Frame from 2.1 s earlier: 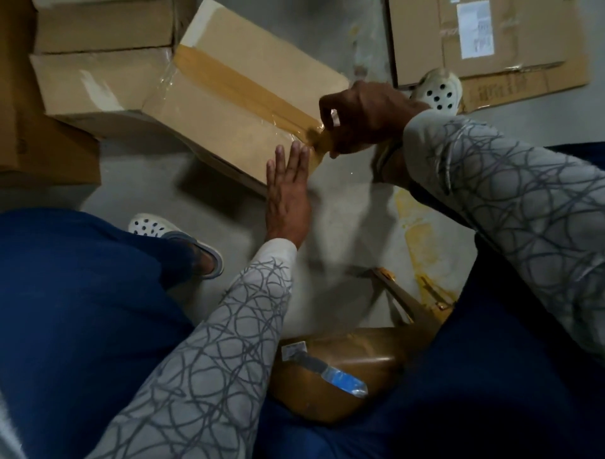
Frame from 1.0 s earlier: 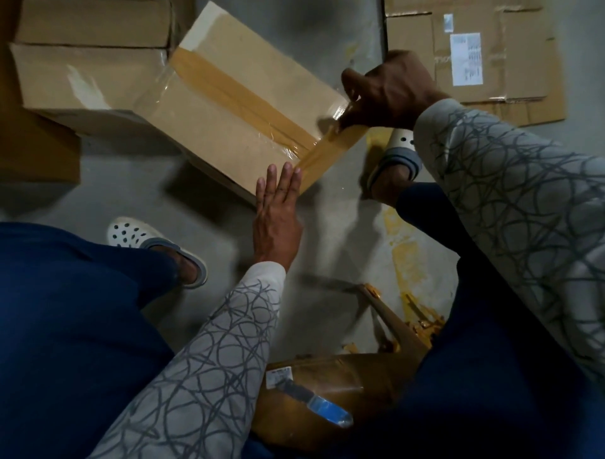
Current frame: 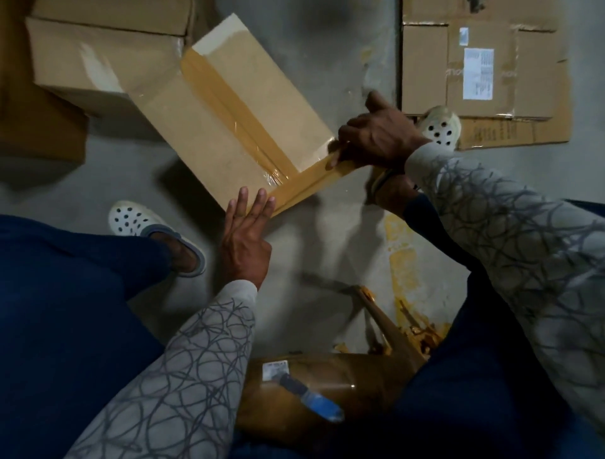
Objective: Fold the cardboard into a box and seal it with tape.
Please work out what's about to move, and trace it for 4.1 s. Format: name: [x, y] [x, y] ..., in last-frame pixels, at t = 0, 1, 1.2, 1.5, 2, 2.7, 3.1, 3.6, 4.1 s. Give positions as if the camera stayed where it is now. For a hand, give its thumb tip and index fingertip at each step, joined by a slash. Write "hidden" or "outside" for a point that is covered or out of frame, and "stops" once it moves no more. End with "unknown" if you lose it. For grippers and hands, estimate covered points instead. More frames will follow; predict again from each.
small taped cardboard box: [236, 118] [238, 130] [238, 128] [240, 132] [242, 132] [244, 141] [242, 133] stops
roll of brown packing tape: [357, 153] [357, 169] [350, 166] [354, 169] [362, 171] stops
blade with blue handle: [312, 398] [312, 398] [312, 398] [312, 398] [312, 398] [312, 398] [311, 406] [309, 416] [308, 425]
left hand: [252, 238]/[266, 195] [244, 250]/[255, 209] [246, 247]/[255, 208] [231, 237]/[228, 220] [244, 223]/[240, 230] [241, 253]/[254, 252] [261, 296]/[272, 287] [291, 339]/[297, 326] [294, 341]/[302, 336]
right hand: [340, 152]/[350, 140] [336, 173]/[344, 149] [335, 177]/[340, 153] [341, 173]/[359, 146] [272, 207]/[281, 210] [318, 189]/[321, 200] [288, 440]/[307, 361] [327, 393]/[304, 346] [326, 432]/[320, 356]

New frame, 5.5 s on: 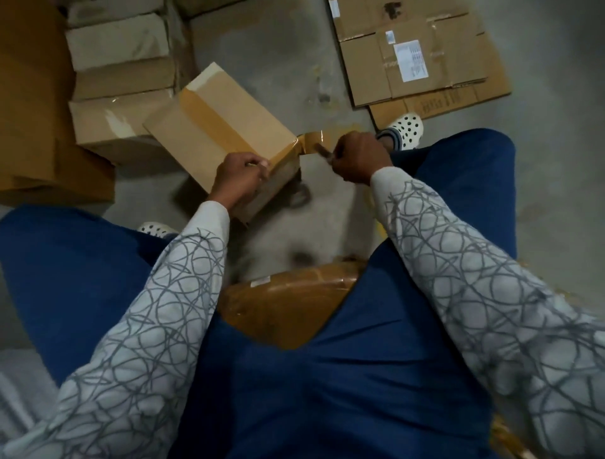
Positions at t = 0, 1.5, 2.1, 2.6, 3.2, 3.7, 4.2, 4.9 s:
small taped cardboard box: [225, 137] [225, 137] [225, 137] [214, 133] [215, 136] [210, 165] [215, 160] [243, 172]
roll of brown packing tape: [316, 142] [315, 134] [313, 121] [328, 133] [313, 138] [274, 159] [266, 174] [271, 158]
blade with blue handle: [327, 154] [303, 161] [328, 110] [343, 124] [326, 127] [284, 143] [278, 156] [293, 156]
left hand: [267, 166]/[272, 164] [312, 132]/[314, 128] [310, 106]/[311, 117] [296, 146]/[289, 147] [257, 185]/[271, 161] [209, 239]/[165, 213] [222, 226]/[195, 218] [247, 163]/[251, 167]
right hand: [330, 162]/[337, 166] [309, 167]/[308, 169] [323, 115]/[320, 114] [335, 127]/[335, 132] [319, 131]/[320, 134] [278, 150]/[282, 154] [272, 163]/[274, 167] [289, 157]/[281, 158]

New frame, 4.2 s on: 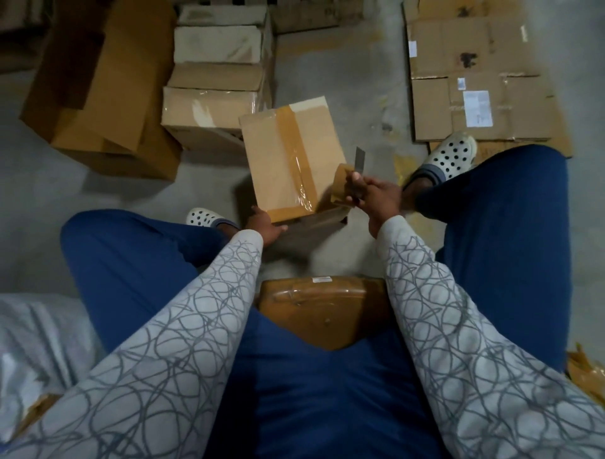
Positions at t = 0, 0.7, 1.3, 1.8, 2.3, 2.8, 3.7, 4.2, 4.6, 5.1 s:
small taped cardboard box: [295, 163] [342, 180] stops
roll of brown packing tape: [344, 185] [356, 171] [346, 178] [334, 189] [338, 180] [344, 183] [345, 174] stops
blade with blue handle: [358, 170] [376, 173] [365, 181] [381, 165] [370, 163] [375, 171] [387, 151] [379, 150] stops
left hand: [282, 224]/[258, 211] [334, 171]/[333, 175] [329, 180]/[327, 176] [334, 179]/[333, 175] [340, 180]/[337, 174] [339, 187]/[339, 179] [331, 181]/[334, 169] [347, 183]/[352, 170] [349, 185]/[352, 173] [347, 183]/[350, 175]
right hand: [352, 176]/[351, 180] [374, 173]/[364, 173] [358, 185]/[350, 183] [377, 170]/[375, 174] [359, 183]/[362, 172] [364, 185]/[366, 186] [378, 166]/[374, 165] [364, 171]/[370, 161] [373, 169]/[376, 162] [366, 172]/[370, 162]

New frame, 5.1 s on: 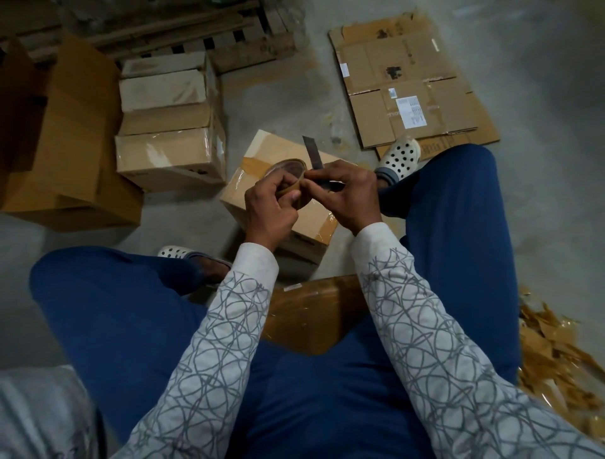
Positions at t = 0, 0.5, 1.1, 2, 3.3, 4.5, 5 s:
roll of brown packing tape: [287, 182] [288, 184] [283, 177] [289, 179] [299, 192] [270, 205] [313, 209]
blade with blue handle: [316, 159] [321, 160] [314, 158] [322, 160] [322, 157] [319, 169] [331, 186]
left hand: [295, 193]/[296, 186] [297, 199]/[298, 188] [294, 191]/[294, 183] [297, 199]/[298, 186] [302, 191]/[300, 181] [251, 191]/[248, 189] [327, 227]/[312, 189]
right hand: [308, 180]/[311, 171] [314, 181]/[313, 176] [310, 178]/[311, 171] [316, 180]/[318, 177] [322, 170]/[321, 170] [326, 168]/[318, 173] [313, 179]/[312, 188]

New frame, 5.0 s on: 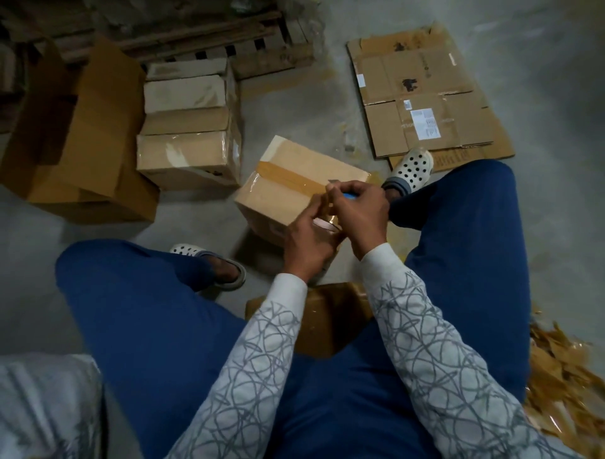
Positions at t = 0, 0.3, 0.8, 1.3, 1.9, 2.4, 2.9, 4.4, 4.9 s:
small taped cardboard box: [301, 196] [301, 196] [304, 196] [317, 197] [332, 196] [327, 187] stops
roll of brown packing tape: [327, 214] [311, 209] [280, 229] [282, 223] [304, 228] [294, 225] [297, 209] [282, 203] [278, 200]
blade with blue handle: [346, 193] [337, 196] [333, 200] [332, 202] [358, 186] hidden hidden hidden hidden
left hand: [339, 233]/[327, 195] [320, 220]/[309, 196] [269, 203]/[277, 221] [260, 196]/[268, 218] [288, 197]/[288, 207] [273, 175]/[282, 182] [273, 161]/[277, 165] [261, 169]/[258, 167] [260, 164]/[261, 165]
right hand: [329, 185]/[327, 194] [319, 186]/[315, 196] [323, 224]/[349, 213] [347, 235]/[335, 200] [345, 206]/[350, 197] [299, 222]/[301, 224] [293, 210]/[296, 219] [273, 192]/[282, 204] [271, 189]/[278, 205]

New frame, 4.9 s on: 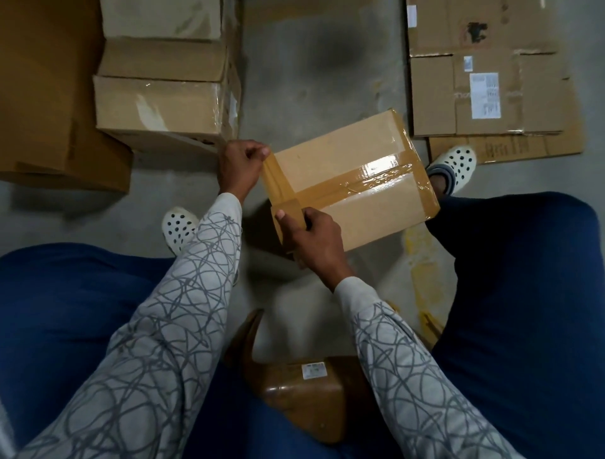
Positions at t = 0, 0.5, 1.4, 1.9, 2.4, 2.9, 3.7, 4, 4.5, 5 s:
small taped cardboard box: [350, 185] [350, 185] [350, 185] [350, 185] [350, 185] [350, 185] [350, 185] [328, 164] [313, 185] [313, 185]
roll of brown packing tape: [289, 221] [285, 223] [301, 275] [319, 305] [313, 288] [313, 291] [307, 277] [259, 237] [254, 237] [257, 241]
blade with blue handle: hidden hidden hidden hidden hidden hidden [339, 262] [334, 254] [261, 222] [261, 224]
left hand: [266, 151]/[267, 151] [260, 153]/[263, 151] [275, 163]/[281, 161] [275, 162]/[277, 158] [293, 210]/[268, 205] [302, 248]/[285, 252] [304, 255]/[303, 258] [256, 224]/[252, 227] [256, 239]/[263, 248] [254, 248]/[249, 242]
right hand: [281, 208]/[288, 228] [274, 211]/[283, 226] [291, 255]/[297, 272] [311, 274]/[321, 296] [309, 267]/[316, 284] [305, 275]/[314, 282] [337, 259]/[338, 270] [328, 258]/[318, 256] [264, 237]/[269, 218] [269, 239]/[267, 216]

